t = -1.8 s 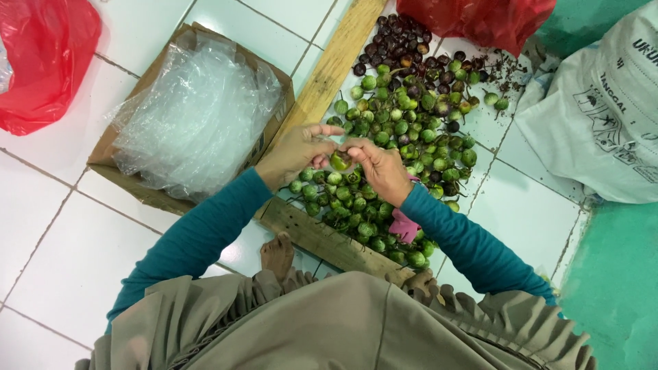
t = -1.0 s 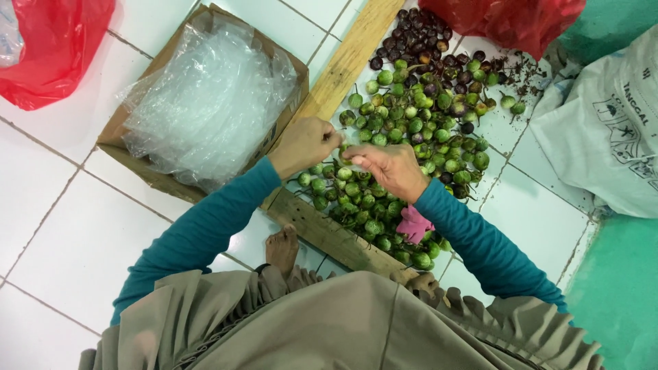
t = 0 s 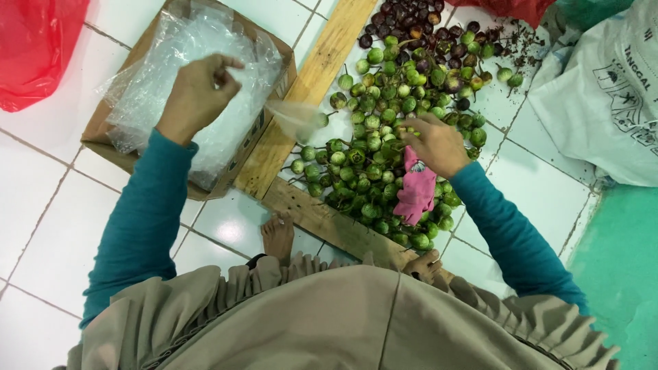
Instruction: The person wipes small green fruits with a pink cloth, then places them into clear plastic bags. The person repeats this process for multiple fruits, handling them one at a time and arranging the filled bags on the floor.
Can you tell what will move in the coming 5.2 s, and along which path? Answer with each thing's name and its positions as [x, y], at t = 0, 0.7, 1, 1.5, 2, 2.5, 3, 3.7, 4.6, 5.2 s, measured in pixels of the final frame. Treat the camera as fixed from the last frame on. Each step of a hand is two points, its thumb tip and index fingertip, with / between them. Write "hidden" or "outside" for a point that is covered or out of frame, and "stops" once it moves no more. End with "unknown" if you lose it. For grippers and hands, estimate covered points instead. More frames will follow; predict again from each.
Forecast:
pink cloth: [415, 191] [431, 177] [436, 180] [488, 149] [509, 169] [486, 150] [483, 158] [490, 167] [601, 145] [543, 164]
small clear plastic bag: [296, 119] [372, 126] stops
small green fruit: [304, 134] [325, 126] stops
small green fruit: hidden hidden hidden [389, 165] [416, 172] hidden hidden [412, 172] [421, 174] [427, 184]
left hand: [234, 81]/[241, 70] [325, 150]/[342, 136] [328, 149]/[335, 138] [410, 183]/[418, 159] [414, 175]/[421, 165] [405, 176]/[415, 165] [408, 181]/[416, 166] [414, 164]/[419, 158] [414, 156]/[420, 171] [424, 164]/[441, 173]
right hand: [403, 134]/[403, 123] [404, 189]/[418, 164] [412, 181]/[415, 172] [406, 184]/[407, 156] [462, 155]/[446, 158] [414, 187]/[421, 170] [407, 190]/[415, 165] [428, 169]/[426, 156] [497, 155]/[479, 166] [493, 170]/[457, 178]

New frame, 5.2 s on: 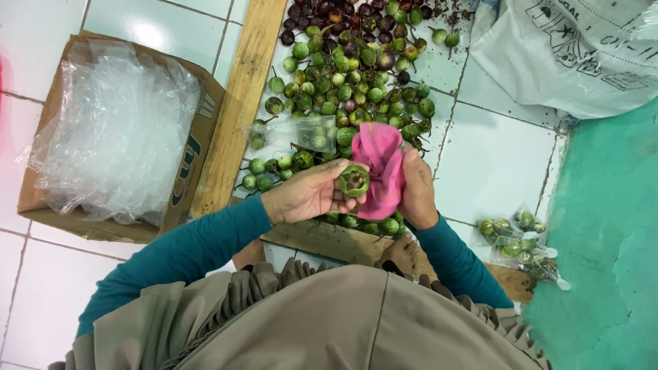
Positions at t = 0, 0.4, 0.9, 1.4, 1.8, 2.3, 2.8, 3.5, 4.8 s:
pink cloth: [378, 168] [356, 165] [354, 155] [395, 156] [359, 164] [356, 157] [345, 164] [367, 177] [372, 170]
small green fruit: [354, 181] [348, 175] [349, 162] [351, 146] [349, 158] [347, 172] [349, 175] [352, 180] [354, 182]
left hand: [343, 163]/[367, 166] [337, 165]/[348, 165] [351, 170]/[360, 152] [344, 155]/[349, 125] [341, 166]/[341, 136] [351, 181]/[354, 141] [342, 191]/[354, 160] [347, 190]/[334, 130] [361, 193]/[355, 121]
right hand: [414, 152]/[384, 168] [368, 180]/[366, 150] [359, 186]/[358, 162] [412, 164]/[409, 137] [357, 183]/[351, 173] [367, 173]/[358, 156] [358, 181]/[349, 173] [379, 164]/[369, 155] [375, 171]/[368, 156]

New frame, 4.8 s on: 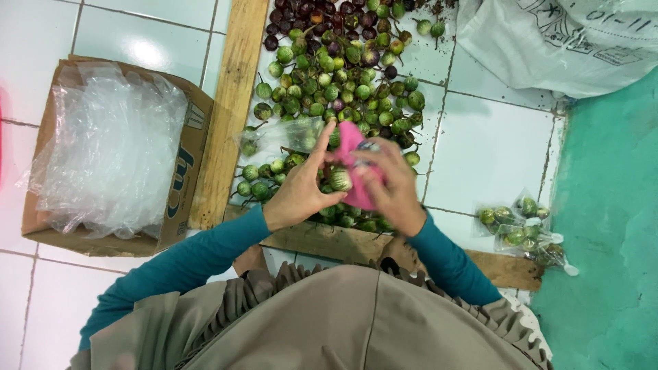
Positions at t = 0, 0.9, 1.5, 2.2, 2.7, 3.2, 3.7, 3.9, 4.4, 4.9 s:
pink cloth: [358, 166] [353, 182] [353, 182] [353, 182] [353, 182] [353, 182] [353, 182] [353, 182] [360, 174] [351, 121]
small clear plastic bag: [282, 137] [282, 137] [281, 138] [251, 130] [233, 137] [220, 136] [219, 148] [210, 148] stops
small green fruit: [248, 147] [248, 147] [248, 147] [234, 148] [229, 151] [223, 153] [218, 156] [221, 155] [229, 152] [237, 149]
small green fruit: [339, 180] [332, 175] [360, 141] [247, 117] [224, 120] [208, 144] [206, 150] [209, 148] [217, 145] [225, 142]
left hand: [348, 191]/[335, 119] [330, 165]/[323, 162] [314, 147]/[328, 134] [248, 124]/[243, 124] [227, 129]/[219, 128] [199, 149]/[195, 149] [183, 110]/[197, 98] [260, 120]/[261, 112] [276, 121]/[263, 115] [311, 144]/[308, 110]
right hand: [361, 167]/[353, 153] [337, 187]/[329, 163] [367, 138]/[365, 126] [260, 114]/[256, 99] [235, 117]/[229, 112] [226, 120]/[218, 118] [347, 141]/[351, 127] [349, 157]/[351, 126] [370, 166]/[369, 143] [365, 127]/[368, 102]

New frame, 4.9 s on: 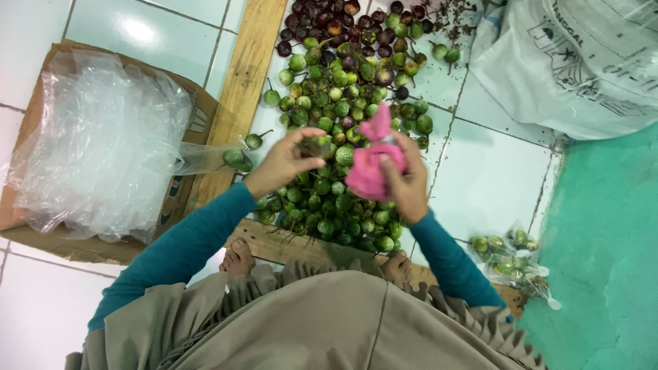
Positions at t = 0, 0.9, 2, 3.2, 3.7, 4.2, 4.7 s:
pink cloth: [374, 160] [335, 178] [381, 186] [369, 161] [373, 178] [354, 206] [323, 201]
small green fruit with dark cap: [318, 147] hidden [346, 170] [349, 176] [351, 186] [344, 204] [318, 205]
left hand: [322, 167]/[322, 132] [345, 190]/[349, 145] [352, 189]/[341, 127] [359, 192]/[352, 155] [355, 200]/[353, 171] [337, 205]/[348, 203] [315, 206]/[324, 201]
right hand: [380, 157]/[386, 132] [339, 195]/[340, 168] [412, 158]/[385, 149] [380, 177]/[372, 156] [383, 161]/[383, 144] [362, 175]/[360, 179] [324, 199]/[313, 186]

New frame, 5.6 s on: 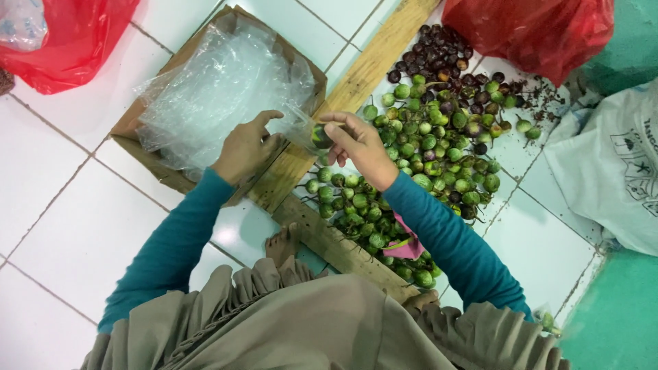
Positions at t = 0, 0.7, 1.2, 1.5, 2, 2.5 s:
small clear plastic bag: [298, 128] [332, 140] [334, 134] [331, 132] [346, 135] [382, 198]
small green fruit with dark cap: [322, 136] [329, 116] [328, 137] [325, 140] hidden hidden
left hand: [276, 136]/[278, 115] [324, 135]/[317, 136] [327, 129]/[322, 130] [321, 118]/[316, 115] [353, 184]/[355, 127] [393, 229]/[386, 228]
right hand: [330, 127]/[321, 117] [333, 102]/[329, 103] [348, 122]/[350, 124] [346, 131]/[354, 133] [348, 146]/[349, 144] [397, 187]/[389, 181]

